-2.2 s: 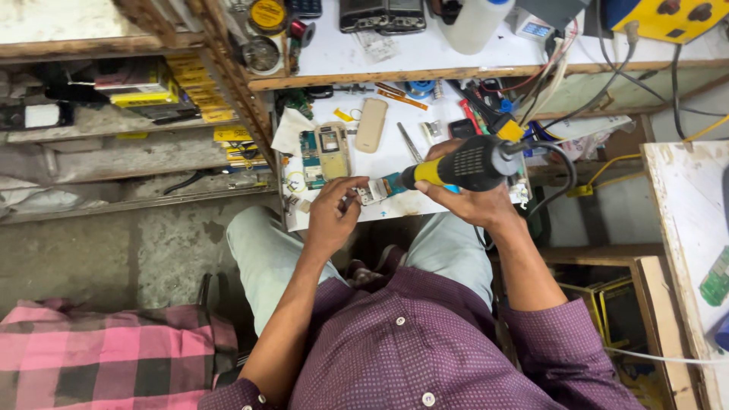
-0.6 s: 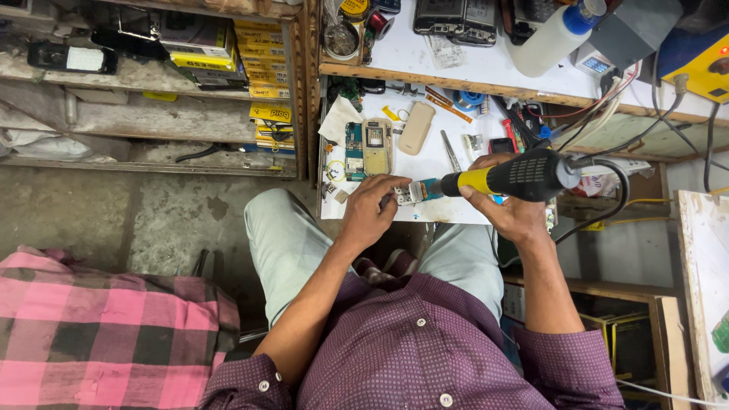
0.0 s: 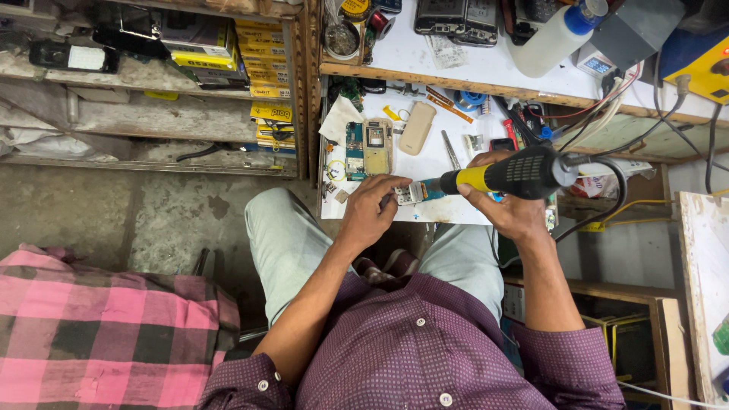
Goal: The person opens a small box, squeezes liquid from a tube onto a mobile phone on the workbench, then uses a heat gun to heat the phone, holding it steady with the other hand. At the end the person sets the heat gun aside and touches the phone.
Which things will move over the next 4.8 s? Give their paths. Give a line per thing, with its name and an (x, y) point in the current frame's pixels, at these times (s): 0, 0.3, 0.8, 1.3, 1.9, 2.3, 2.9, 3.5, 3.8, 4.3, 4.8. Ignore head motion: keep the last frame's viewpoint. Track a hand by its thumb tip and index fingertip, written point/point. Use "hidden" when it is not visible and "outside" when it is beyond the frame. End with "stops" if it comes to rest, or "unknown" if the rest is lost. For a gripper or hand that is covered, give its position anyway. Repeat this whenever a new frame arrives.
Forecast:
black and yellow heat gun: (505, 175) (502, 172) (502, 173) (515, 178) (520, 183) (523, 184) (518, 181) stops
left hand: (391, 199)/(407, 180) (392, 200)/(408, 181) (391, 199)/(407, 180) (411, 206)/(410, 173) (421, 207)/(416, 177) stops
right hand: (463, 190)/(478, 167) (461, 188)/(475, 167) (460, 186)/(474, 166) (473, 191)/(486, 172) (480, 196)/(495, 175) stops

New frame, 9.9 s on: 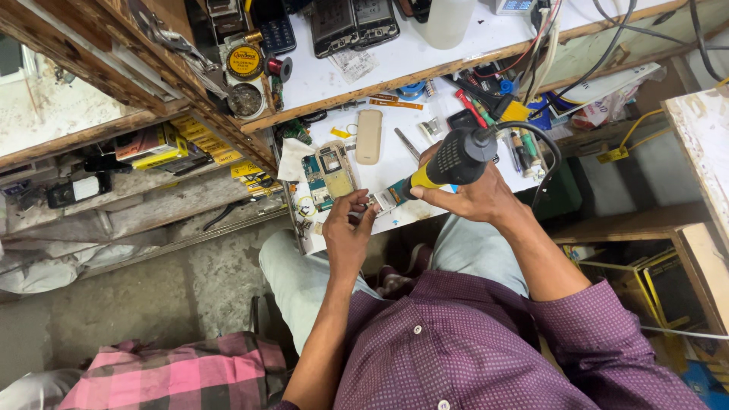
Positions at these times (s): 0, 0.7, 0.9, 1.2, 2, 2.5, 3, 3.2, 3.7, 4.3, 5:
left hand: (378, 206)/(366, 191) (386, 216)/(372, 190) (386, 216)/(372, 191) (386, 217)/(373, 194) (386, 217)/(374, 195) stops

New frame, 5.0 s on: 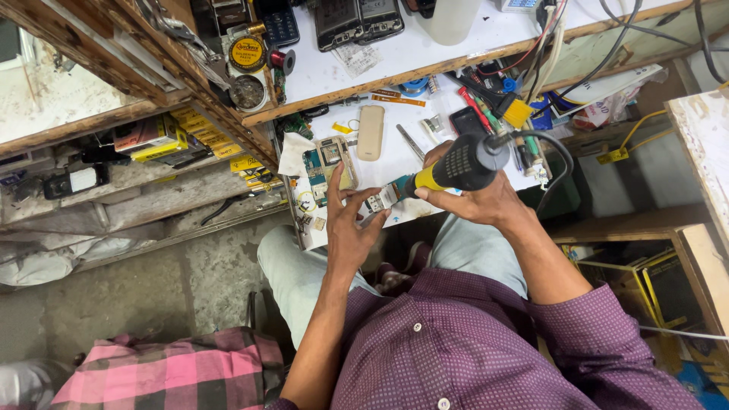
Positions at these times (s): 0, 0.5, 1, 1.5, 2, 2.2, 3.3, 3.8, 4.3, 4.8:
black and yellow heat gun: (454, 167) (455, 170) (452, 169) (451, 169) (450, 166) (450, 167) (451, 166) (449, 167) (486, 165) (601, 167)
small white phone display: (386, 196) (385, 198) (385, 199) (385, 198) (383, 197) (383, 197) (383, 197) (383, 198) (377, 195) (359, 185)
left hand: (388, 215)/(379, 190) (385, 216)/(375, 193) (384, 217)/(375, 193) (385, 216)/(375, 193) (384, 216)/(375, 192) (385, 216)/(376, 193) (382, 217)/(375, 193) (382, 217)/(374, 194) (376, 213)/(363, 190) (357, 206)/(343, 188)
right hand: (423, 196)/(431, 172) (421, 199)/(428, 176) (419, 200)/(426, 177) (419, 198)/(426, 174) (418, 197)/(426, 174) (418, 198)/(426, 175) (419, 197)/(427, 174) (418, 197)/(425, 175) (436, 179)/(455, 153) (553, 162)/(594, 145)

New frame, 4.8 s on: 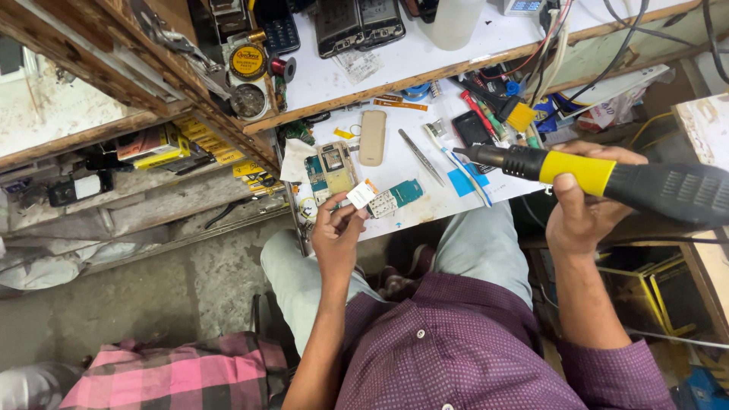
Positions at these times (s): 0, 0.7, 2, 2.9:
black and yellow heat gun: (609, 180) (590, 179) (586, 181) (559, 223)
left hand: (361, 213)/(346, 195) (356, 199)/(357, 193) (368, 198)/(361, 186) (530, 215)/(536, 227)
right hand: (560, 174)/(602, 157) (544, 178)/(578, 164) (540, 176)/(573, 164) (525, 215)/(559, 195)

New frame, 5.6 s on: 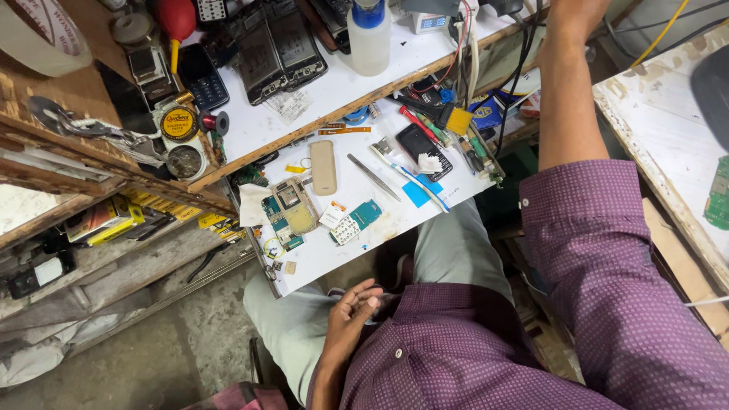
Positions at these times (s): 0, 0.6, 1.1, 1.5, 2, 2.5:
left hand: (374, 299)/(371, 280) (373, 300)/(370, 281) (355, 287)/(357, 277) (334, 266)/(325, 257) (350, 243)/(326, 224) (359, 245)/(337, 237)

